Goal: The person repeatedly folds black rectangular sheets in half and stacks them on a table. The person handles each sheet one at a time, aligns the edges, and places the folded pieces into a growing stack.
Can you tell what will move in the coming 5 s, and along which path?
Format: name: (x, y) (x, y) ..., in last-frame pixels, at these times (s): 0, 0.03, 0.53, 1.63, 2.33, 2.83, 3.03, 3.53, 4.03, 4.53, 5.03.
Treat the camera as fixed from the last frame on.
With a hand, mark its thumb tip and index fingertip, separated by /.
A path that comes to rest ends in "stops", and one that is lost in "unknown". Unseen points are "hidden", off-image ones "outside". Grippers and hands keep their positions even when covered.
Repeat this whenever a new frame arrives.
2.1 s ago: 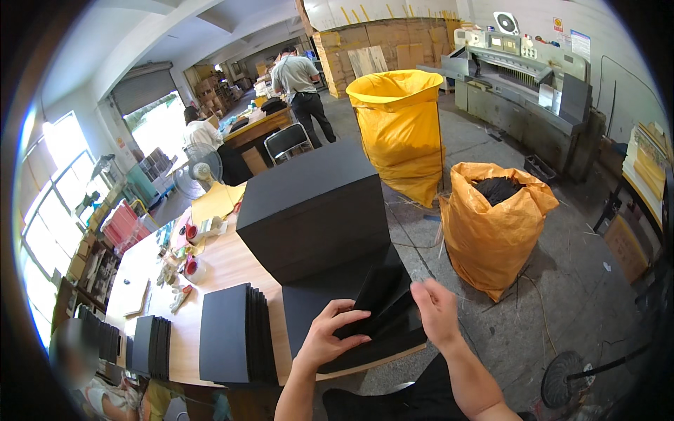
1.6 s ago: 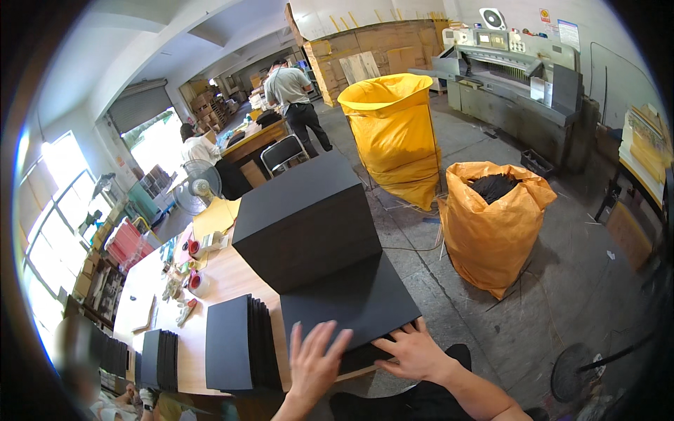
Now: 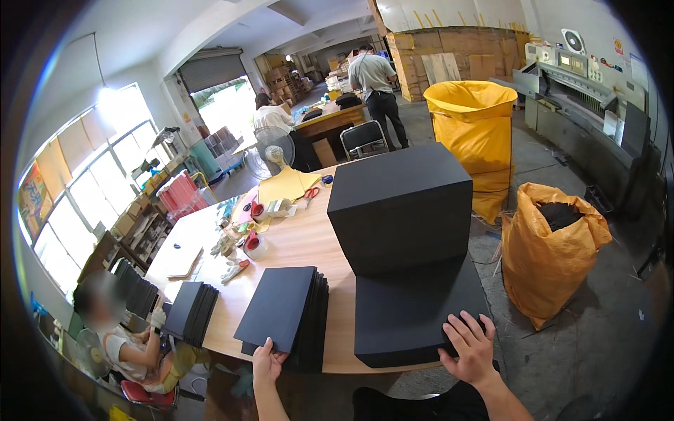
thin bunch of black sheets: (416, 308) (416, 308) (416, 308) (417, 292) (419, 292) (418, 291) (419, 292) (422, 291) (424, 297) (424, 316) (415, 339)
left hand: (267, 339)/(273, 338) (268, 338)/(275, 337) (262, 337)/(273, 345) (435, 342)/(435, 317) (435, 340)/(437, 317) (433, 337)/(437, 316) (434, 339)/(439, 318) (434, 336)/(443, 317) (432, 344)/(452, 330) (374, 372)/(375, 364) (361, 371)/(365, 363)
right hand: (443, 351)/(447, 329) (443, 351)/(448, 329) (454, 348)/(459, 328) (475, 288)/(483, 308) (476, 288)/(481, 308) (475, 288)/(478, 308) (476, 289)/(478, 308) (475, 290)/(476, 307) (437, 358)/(440, 340) stops

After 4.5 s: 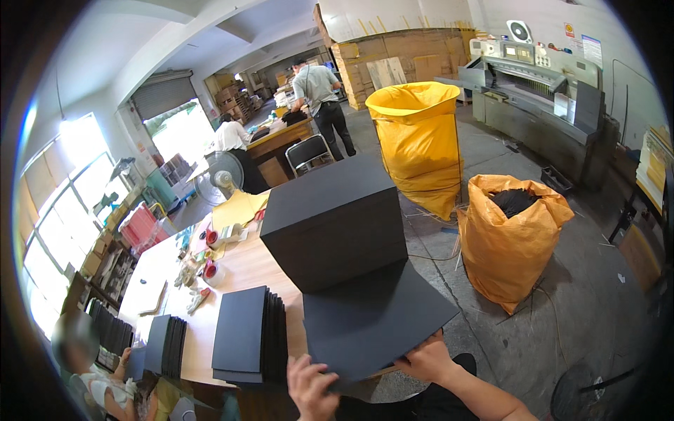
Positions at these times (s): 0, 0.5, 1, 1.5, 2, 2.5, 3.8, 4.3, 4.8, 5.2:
thin bunch of black sheets: (371, 323) (370, 345) (238, 335) stops
thin bunch of black sheets: hidden hidden (364, 317) (364, 317) (362, 313) (359, 304) (357, 303) (355, 305) (362, 309) (364, 312)
left hand: (334, 381)/(332, 374) (324, 382)/(327, 374) (230, 371)/(231, 368) (232, 366)/(241, 377) (376, 330)/(378, 325) (383, 344)/(379, 323) (384, 345)/(383, 324) (384, 343)/(386, 324) (386, 346)/(392, 329) (365, 352)/(367, 330)
right hand: (394, 360)/(394, 343) (398, 359)/(394, 340) (393, 356)/(388, 334) (437, 330)/(443, 325) (428, 313)/(447, 323) (417, 290)/(426, 307) (415, 290)/(423, 308) (419, 291)/(425, 308) (395, 362)/(396, 344) (398, 365)/(396, 338)

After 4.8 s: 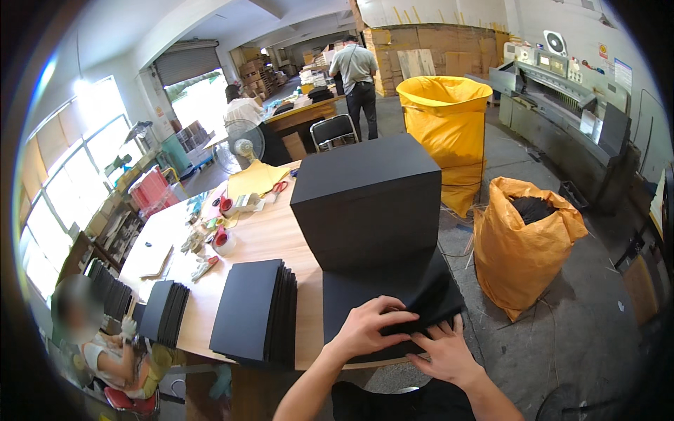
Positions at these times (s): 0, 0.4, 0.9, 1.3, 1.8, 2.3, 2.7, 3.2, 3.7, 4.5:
thin bunch of black sheets: (388, 294) (388, 297) (406, 306) (400, 320) (383, 329) (226, 305) (246, 304) stops
left hand: (407, 336)/(416, 318) (383, 339)/(391, 316) (361, 364)/(360, 355) (353, 355)/(360, 356) (353, 367)/(359, 360) (230, 350)/(231, 341) (239, 336)/(248, 333) (247, 333)/(253, 346) (406, 321)/(406, 317) (404, 316)/(404, 311)
right hand: (413, 353)/(416, 334) (414, 356)/(417, 328) (420, 343)/(426, 324) (423, 343)/(426, 325) (419, 343)/(423, 321) (416, 343)/(417, 316) (415, 346)/(416, 321) (464, 322)/(469, 318) (458, 317)/(472, 326) (446, 285)/(457, 303)

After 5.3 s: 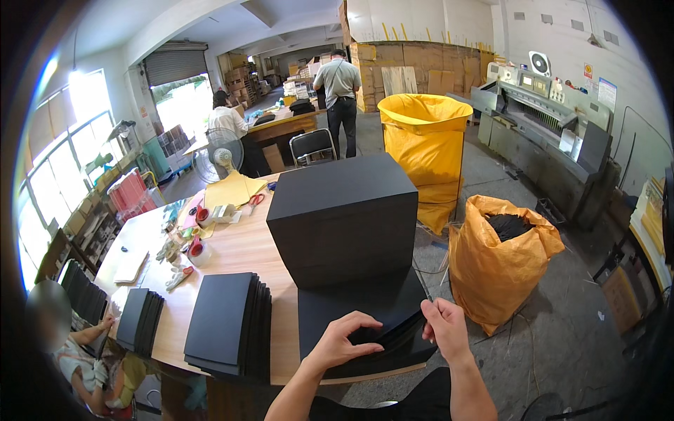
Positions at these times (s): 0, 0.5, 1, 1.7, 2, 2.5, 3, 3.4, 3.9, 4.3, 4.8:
left hand: (381, 345)/(380, 326) (385, 352)/(383, 328) (381, 337)/(385, 323) (383, 349)/(388, 328) (381, 347)/(387, 323) (384, 354)/(394, 325) (375, 333)/(386, 310) (375, 334)/(387, 328) stops
right hand: (422, 303)/(431, 324) (421, 303)/(431, 321) (421, 306)/(429, 324) (424, 305)/(431, 322) (430, 327)/(441, 336) (401, 354)/(396, 345) (428, 333)/(446, 340) (412, 320)/(432, 331) (423, 309)/(430, 327) (424, 311)/(429, 328) (429, 309)/(429, 331)

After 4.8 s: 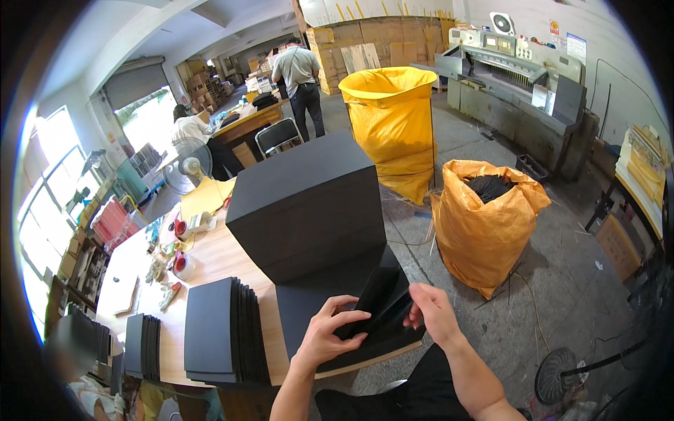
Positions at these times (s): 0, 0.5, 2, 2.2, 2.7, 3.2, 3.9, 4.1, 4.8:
thin bunch of black sheets: (335, 295) (346, 299) (198, 336) (206, 332) stops
left hand: (364, 334)/(369, 315) (369, 341)/(386, 324) (213, 373)/(212, 366) (214, 368)/(216, 364) (250, 370)/(266, 358) (270, 361)/(289, 348) (272, 360)/(287, 351) (263, 350)/(275, 344) (361, 320)/(361, 313)
right hand: (410, 288)/(414, 310) (381, 354)/(379, 336) (381, 349)/(377, 325) (382, 349)/(383, 323) (460, 304)/(441, 298) (452, 300)/(430, 301) (442, 297)/(424, 305) (431, 306)/(431, 316) (399, 284)/(413, 303)

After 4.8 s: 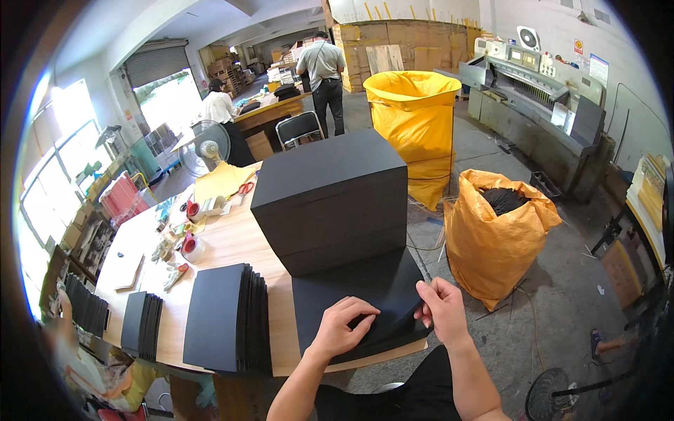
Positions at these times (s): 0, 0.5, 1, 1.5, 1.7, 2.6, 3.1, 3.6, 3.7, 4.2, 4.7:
thin bunch of black sheets: (357, 294) (355, 292) (354, 292) (353, 292) (355, 294) (355, 289) (359, 294) (363, 302) (370, 308) (360, 331) (203, 312)
left hand: (375, 318)/(375, 311) (381, 337)/(378, 313) (375, 321)/(377, 302) (381, 335)/(379, 312) (378, 321)/(380, 297) (385, 336)/(387, 311) (384, 339)/(392, 318) (299, 353)/(304, 348) (319, 370)/(325, 367) (319, 370)/(322, 366) (208, 346)/(210, 340)
right hand: (417, 285)/(427, 305) (413, 282)/(424, 300) (416, 283)/(422, 304) (416, 282)/(424, 303) (412, 285)/(421, 304) (416, 283)/(423, 302) (389, 353)/(390, 336) (381, 351)/(387, 330) (384, 353)/(391, 333) (391, 348)/(389, 331) (388, 346)/(385, 326)

